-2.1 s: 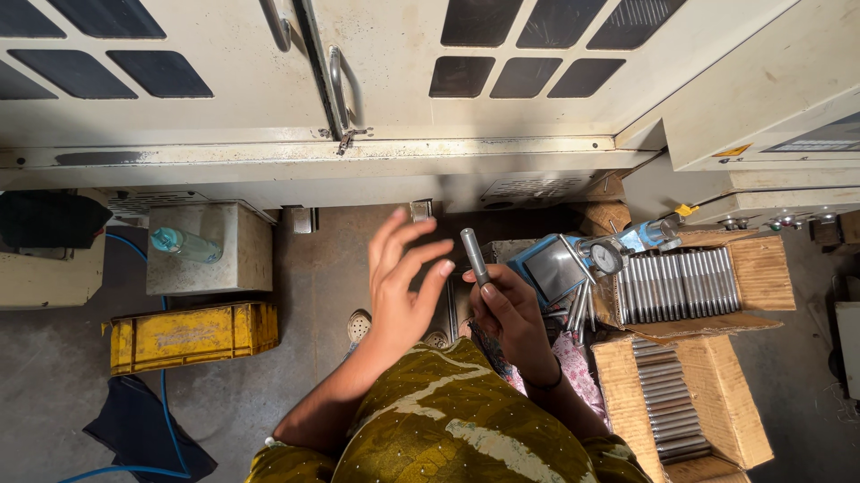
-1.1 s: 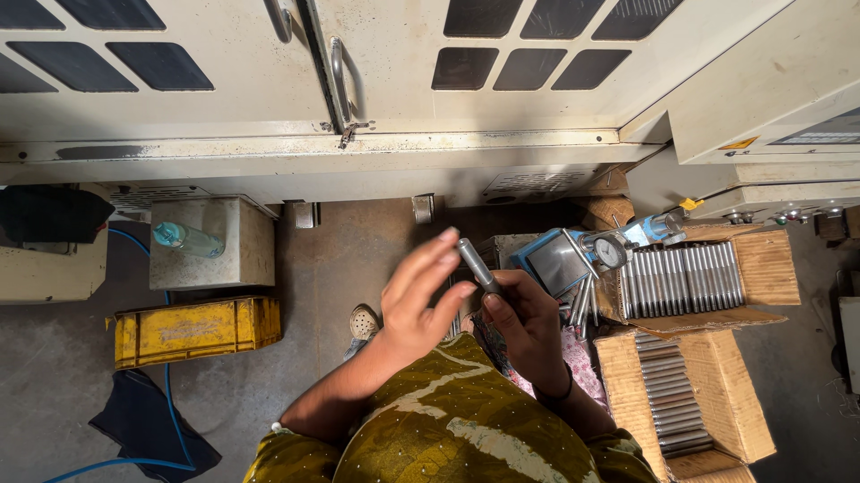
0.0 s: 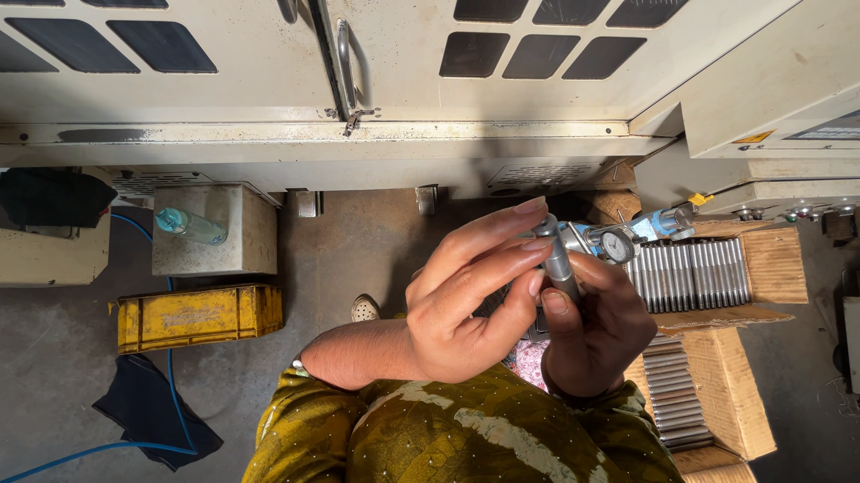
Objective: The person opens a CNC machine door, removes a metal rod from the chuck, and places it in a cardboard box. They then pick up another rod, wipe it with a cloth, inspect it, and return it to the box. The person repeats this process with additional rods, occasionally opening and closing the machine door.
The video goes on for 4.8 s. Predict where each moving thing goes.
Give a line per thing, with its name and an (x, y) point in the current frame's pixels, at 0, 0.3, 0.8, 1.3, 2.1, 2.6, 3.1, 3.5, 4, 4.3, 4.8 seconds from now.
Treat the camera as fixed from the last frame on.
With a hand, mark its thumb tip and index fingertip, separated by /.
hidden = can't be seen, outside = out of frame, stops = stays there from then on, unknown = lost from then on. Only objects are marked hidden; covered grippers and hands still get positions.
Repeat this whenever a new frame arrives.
machined steel rod: (559, 262) (560, 255) (546, 236) (532, 230) (495, 237) (471, 242) (472, 241) (478, 263) (555, 296) (604, 349) (748, 284)
left hand: (543, 270)/(539, 240) (549, 271)/(542, 234) (539, 253)/(530, 214) (520, 245)/(517, 212) (499, 247)/(469, 188) (458, 228)/(464, 186) (474, 257)/(482, 252) (470, 268)/(480, 265) (524, 299)/(527, 296) (569, 357)/(573, 349) (564, 310)/(573, 293)
right hand: (557, 291)/(566, 256) (558, 290)/(567, 253) (552, 275)/(546, 238) (545, 268)/(532, 230) (505, 258)/(499, 233) (493, 248)/(465, 270) (485, 259)/(469, 265) (492, 275)/(469, 300) (531, 319)/(523, 305) (566, 358)/(569, 348) (723, 274)/(716, 272)

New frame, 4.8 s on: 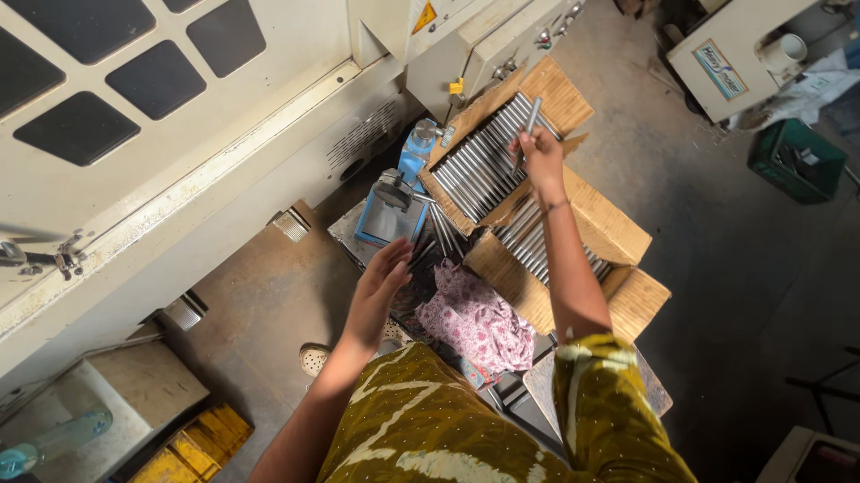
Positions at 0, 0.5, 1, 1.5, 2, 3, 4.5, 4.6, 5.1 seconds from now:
machined steel rod: (528, 130) (460, 205) (456, 202) (453, 199) hidden hidden hidden hidden hidden
machined steel rod: hidden hidden hidden hidden (414, 262) (425, 252) (436, 241) (432, 238) (452, 227)
left hand: (401, 266)/(406, 242) (358, 278)/(370, 266) (387, 278)/(402, 268) (379, 292)/(392, 284) (361, 309)/(376, 298) (317, 290)/(339, 284) (343, 326)/(340, 304) (341, 329)/(340, 307) (346, 320)/(344, 301)
right hand: (521, 127)/(517, 128) (449, 206)/(457, 202) (452, 196)/(445, 186) (408, 276)/(403, 271) (403, 256)/(417, 258) (436, 262)/(429, 248) (422, 242)/(424, 237) (420, 239)/(422, 236) (433, 231)/(439, 229)

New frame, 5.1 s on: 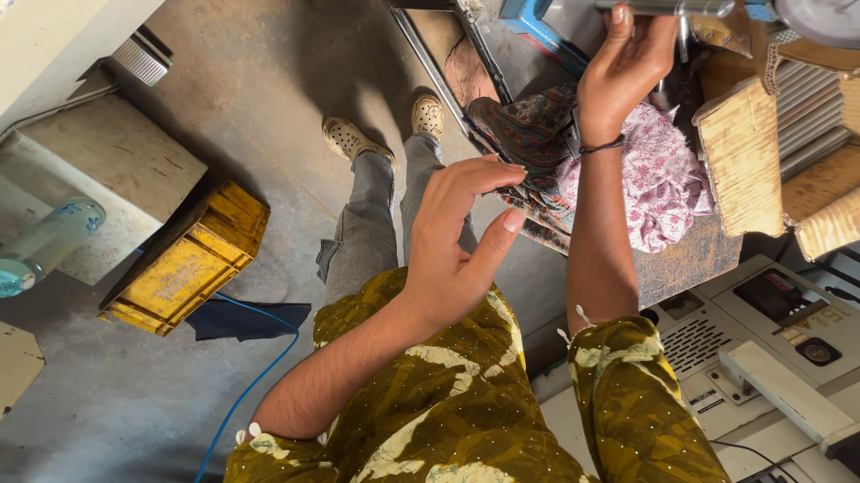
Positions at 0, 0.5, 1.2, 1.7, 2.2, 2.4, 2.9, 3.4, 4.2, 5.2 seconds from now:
machined steel rod: (665, 7) outside (625, 99) (645, 211) (644, 148) (636, 138) (629, 202) (607, 208) (724, 132) (707, 140)
small dark snap gauge: hidden hidden hidden hidden (557, 89) (569, 110) (587, 166) (605, 202) (514, 75) hidden
left hand: (517, 214)/(515, 175) (519, 215)/(517, 179) (527, 190)/(525, 160) (550, 120)/(547, 87) (557, 90)/(551, 76) (558, 102)/(563, 100) (580, 137)/(593, 155) (608, 160)/(601, 183) (521, 75)/(518, 69) (486, 141)/(508, 121)
right hand: (625, 6)/(632, 2) outside (583, 102)/(604, 87) (649, 210)/(630, 210) (639, 176)/(643, 142) (638, 159)/(634, 134) (649, 210)/(642, 191) (626, 220)/(616, 208) (721, 137)/(692, 169) (709, 140)/(683, 177)

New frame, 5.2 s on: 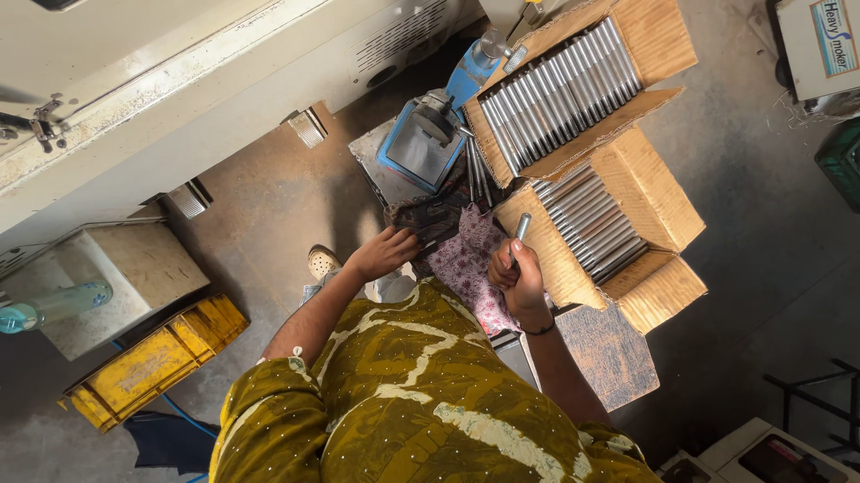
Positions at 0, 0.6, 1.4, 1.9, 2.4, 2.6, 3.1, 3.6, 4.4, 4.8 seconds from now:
machined steel rod: (517, 240) (465, 233) (428, 269) (426, 273) (429, 276) (460, 262) (431, 281) (429, 276) (448, 279) (462, 267)
light slotted metal gauge plate: hidden (409, 235) (433, 260) (436, 267) (435, 268) (413, 265) (434, 266) (435, 270) (448, 275) (432, 260)
left hand: (402, 257)/(418, 243) (393, 223)/(404, 228) (423, 246)/(432, 262) (422, 254)/(428, 272) (418, 256)/(431, 277) (398, 246)/(411, 272) (417, 252)/(427, 270) (421, 255)/(428, 274) (427, 260)/(438, 273) (410, 245)/(422, 264)
right hand: (518, 240)/(511, 266) (470, 250)/(469, 240) (446, 272)/(452, 272) (442, 274)/(433, 265) (448, 279)/(445, 274) (480, 266)/(473, 266) (448, 281)/(457, 285) (445, 280)/(435, 272) (458, 292)/(453, 289) (471, 270)/(465, 273)

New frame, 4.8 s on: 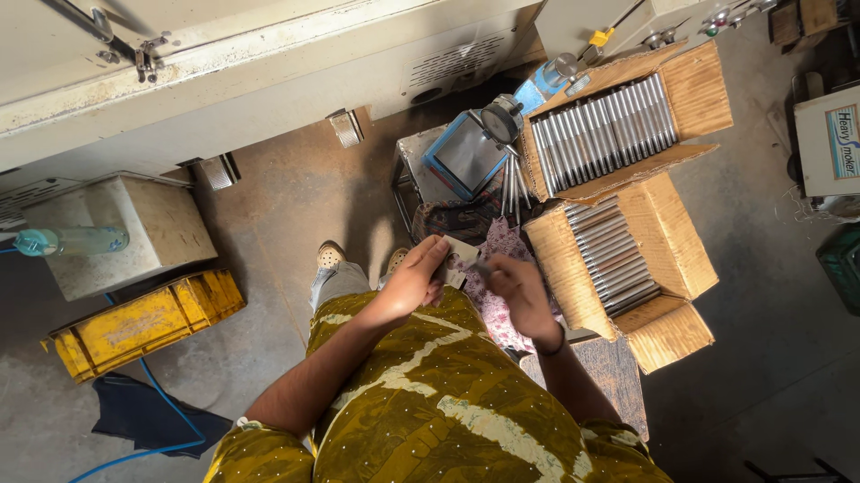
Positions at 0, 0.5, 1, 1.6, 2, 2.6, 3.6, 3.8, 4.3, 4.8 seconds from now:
machined steel rod: (485, 272) (461, 269) (458, 270) (462, 278) (557, 263) (506, 255) (385, 223) (376, 227) (372, 250) (391, 245)
light slotted metal gauge plate: (458, 260) (460, 262) (463, 266) (464, 273) (444, 237) (468, 230) hidden hidden hidden hidden
left hand: (441, 242)/(448, 263) (445, 245)/(453, 261) (451, 251)/(455, 270) (451, 253)/(455, 270) (436, 226)/(436, 235) (471, 229)/(454, 228) (365, 233)/(374, 198) (361, 247)/(361, 207) (355, 256)/(359, 231) (379, 276)/(369, 219)
right hand: (494, 276)/(486, 280) (479, 273)/(477, 286) (475, 278)/(466, 283) (467, 295)/(466, 293) (533, 266)/(539, 288) (520, 258)/(497, 264) (417, 218)/(384, 258) (410, 222)/(372, 260) (415, 260)/(359, 223) (434, 285)/(391, 242)

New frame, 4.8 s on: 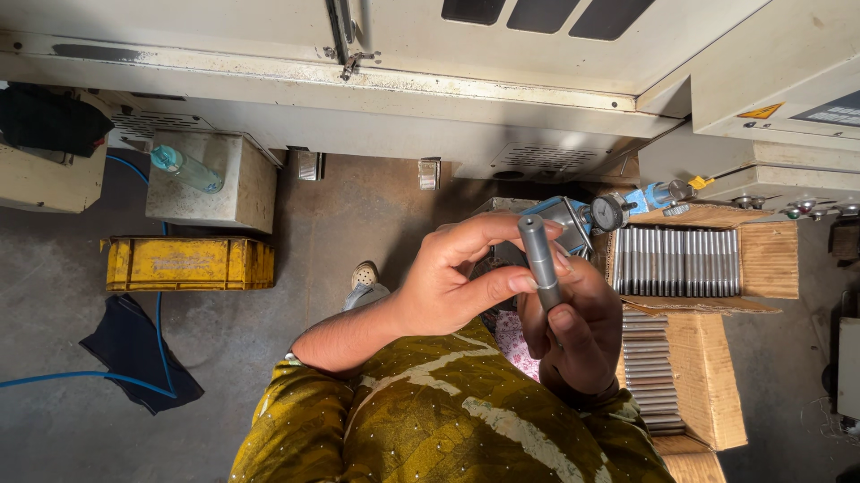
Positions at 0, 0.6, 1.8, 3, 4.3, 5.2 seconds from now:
machined steel rod: (543, 268) (564, 290) (554, 253) (567, 243) (567, 251) (526, 225)
left hand: (529, 286)/(543, 241) (546, 299)/(564, 254) (530, 261)/(546, 235) (529, 230)/(537, 212) (532, 257)/(546, 230) (511, 228)/(517, 204)
right hand: (565, 312)/(533, 268) (571, 327)/(585, 299) (548, 273)/(572, 255) (548, 234)/(561, 219) (565, 246)/(562, 249) (523, 243)/(541, 223)

